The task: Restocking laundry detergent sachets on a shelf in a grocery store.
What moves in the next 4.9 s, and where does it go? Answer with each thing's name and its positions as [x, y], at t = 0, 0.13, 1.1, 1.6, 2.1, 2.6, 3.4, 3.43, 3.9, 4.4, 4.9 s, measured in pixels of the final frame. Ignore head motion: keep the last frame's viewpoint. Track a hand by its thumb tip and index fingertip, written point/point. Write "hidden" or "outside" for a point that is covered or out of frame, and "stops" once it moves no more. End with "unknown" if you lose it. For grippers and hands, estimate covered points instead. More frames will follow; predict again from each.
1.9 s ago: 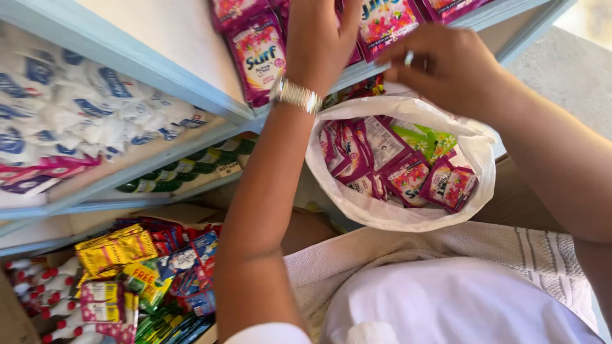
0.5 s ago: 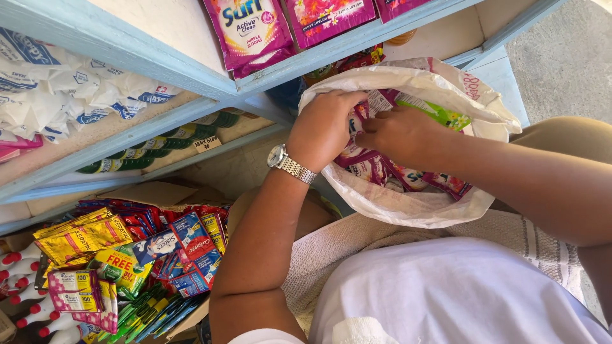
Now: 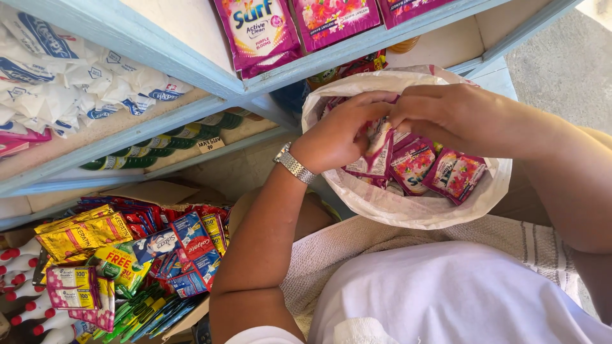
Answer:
strip of pink Surf detergent sachets: [379, 139] [389, 140] [366, 70] [417, 110] [427, 124] [431, 121] [417, 113] [420, 112] [450, 75] [433, 131] [390, 106]
left hand: [369, 140]/[399, 112] [383, 149]/[395, 113] [361, 111]/[360, 55] [396, 117]/[382, 57] [392, 111]/[364, 91] [397, 110]/[401, 73] [395, 111]/[394, 87] [397, 115]/[395, 78] [410, 126]/[422, 130] [359, 73]/[427, 96] [368, 91]/[380, 78]
right hand: [407, 137]/[394, 126] [411, 125]/[400, 119] [415, 136]/[406, 134] [454, 95]/[451, 87] [457, 84]/[458, 53] [444, 87]/[445, 61] [414, 133]/[399, 114] [415, 131]/[400, 112] [454, 64]/[450, 42] [438, 120]/[420, 88] [425, 162]/[393, 107]

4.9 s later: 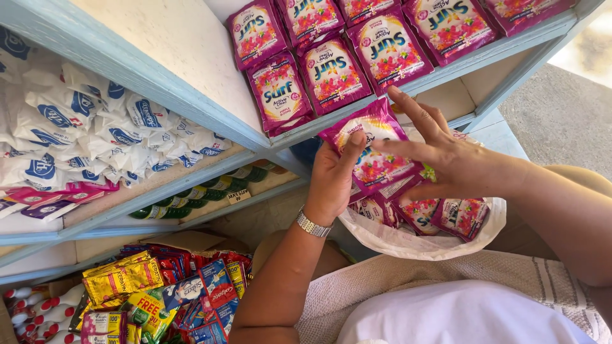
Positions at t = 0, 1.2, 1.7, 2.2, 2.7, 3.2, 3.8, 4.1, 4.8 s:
strip of pink Surf detergent sachets: [373, 148] [377, 138] [388, 138] [394, 138] [381, 94] outside outside outside outside
left hand: [355, 137]/[366, 126] [372, 145]/[380, 127] [394, 161]/[385, 126] [388, 151]/[393, 123] [363, 111]/[364, 92] outside outside outside [367, 53]/[358, 16]
right hand: [413, 193]/[375, 149] [407, 142]/[399, 122] [411, 148]/[404, 117] [415, 147]/[407, 116] [426, 95]/[420, 84] outside [386, 8]/[372, 3] [385, 10]/[372, 3] [405, 17]/outside

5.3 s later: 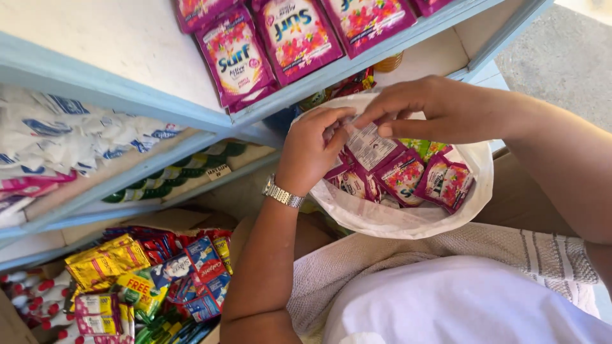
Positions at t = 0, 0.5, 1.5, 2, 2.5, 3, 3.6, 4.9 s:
strip of pink Surf detergent sachets: [403, 178] [399, 181] [392, 173] [346, 115] [340, 91] [356, 79] [368, 111] [381, 131]
left hand: [351, 126]/[352, 109] [355, 135]/[357, 114] [383, 189]/[369, 170] [331, 126]/[333, 111] [299, 105]/[313, 72] [360, 130]/[343, 84] [349, 122]/[347, 107] [338, 104]/[376, 98]
right hand: [383, 132]/[355, 124] [412, 161]/[398, 158] [396, 155]/[374, 152] [369, 112]/[360, 64] [387, 117]/[373, 67] [398, 93]/[380, 66] [391, 110]/[385, 88] [397, 130]/[365, 100]

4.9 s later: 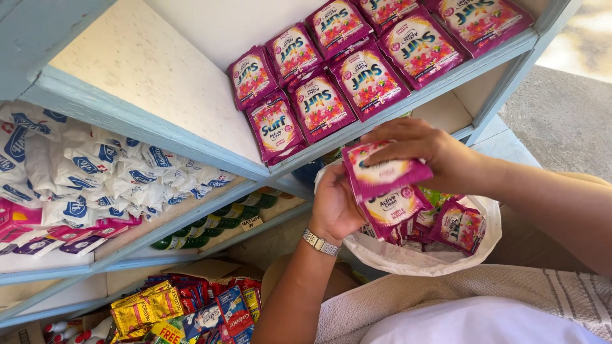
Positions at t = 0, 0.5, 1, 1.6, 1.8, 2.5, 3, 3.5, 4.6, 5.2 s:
strip of pink Surf detergent sachets: [385, 182] [355, 164] [352, 164] [395, 168] [396, 186] [370, 165] [367, 171] [374, 167] [372, 136] [380, 11]
left hand: [349, 161]/[381, 156] [335, 159]/[348, 147] [339, 175]/[348, 156] [374, 187]/[375, 154] [380, 180]/[389, 160] [335, 158]/[355, 146] [331, 161]/[358, 150] [343, 159]/[359, 151] [332, 150]/[344, 136] [335, 16]/[342, 12]
right hand: [398, 180]/[368, 157] [400, 204]/[352, 154] [383, 187]/[370, 159] [397, 146]/[392, 120] [392, 175]/[383, 141] [382, 166]/[383, 151] [381, 184]/[373, 143] [401, 149]/[398, 132] [409, 116]/[406, 113] outside

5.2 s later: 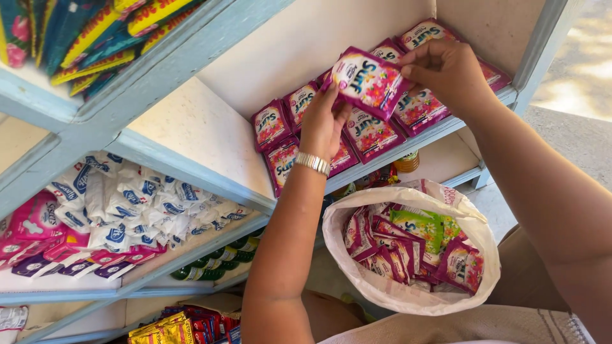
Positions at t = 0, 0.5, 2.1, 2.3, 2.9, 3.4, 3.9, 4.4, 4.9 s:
strip of pink Surf detergent sachets: [368, 82] [374, 69] hidden hidden hidden hidden hidden hidden hidden
strip of pink Surf detergent sachets: [460, 265] [460, 265] [460, 265] [460, 265] [418, 256] [364, 224] [337, 209] [343, 210] [354, 201]
left hand: [331, 85]/[338, 81] [350, 61]/[343, 52] [396, 238]/[393, 235] [411, 262]/[403, 263] [399, 259]/[395, 252] [329, 208]/[327, 210] [285, 184]/[287, 184] [306, 185]/[306, 183] [318, 193]/[328, 189]

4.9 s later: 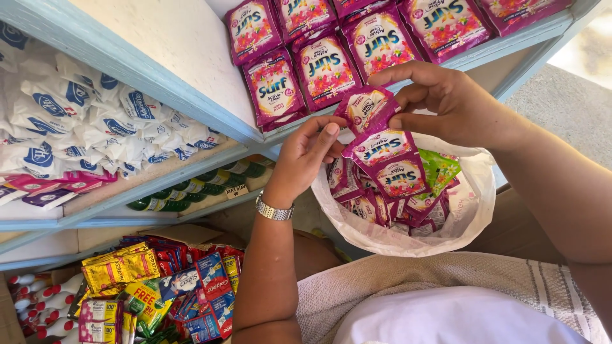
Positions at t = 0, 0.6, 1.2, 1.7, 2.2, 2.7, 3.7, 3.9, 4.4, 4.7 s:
strip of pink Surf detergent sachets: [380, 141] [389, 133] [388, 132] [377, 142] [373, 143] [393, 105] [391, 146] [376, 141] [348, 129] [353, 131]
left hand: [333, 128]/[342, 126] [342, 134]/[349, 115] [351, 135]/[346, 119] [350, 130]/[346, 124] [339, 130]/[337, 124] [389, 164]/[390, 138] [332, 116]/[394, 116] [330, 116]/[378, 108] [333, 127]/[346, 114] [344, 137]/[355, 117]
right hand: [394, 127]/[372, 84] [406, 117]/[395, 76] [403, 115]/[387, 77] [391, 124]/[387, 108] [374, 159]/[360, 130] [399, 104]/[388, 92] [409, 142]/[374, 123] [415, 145]/[364, 143] [395, 128]/[374, 80] [374, 153]/[362, 97]

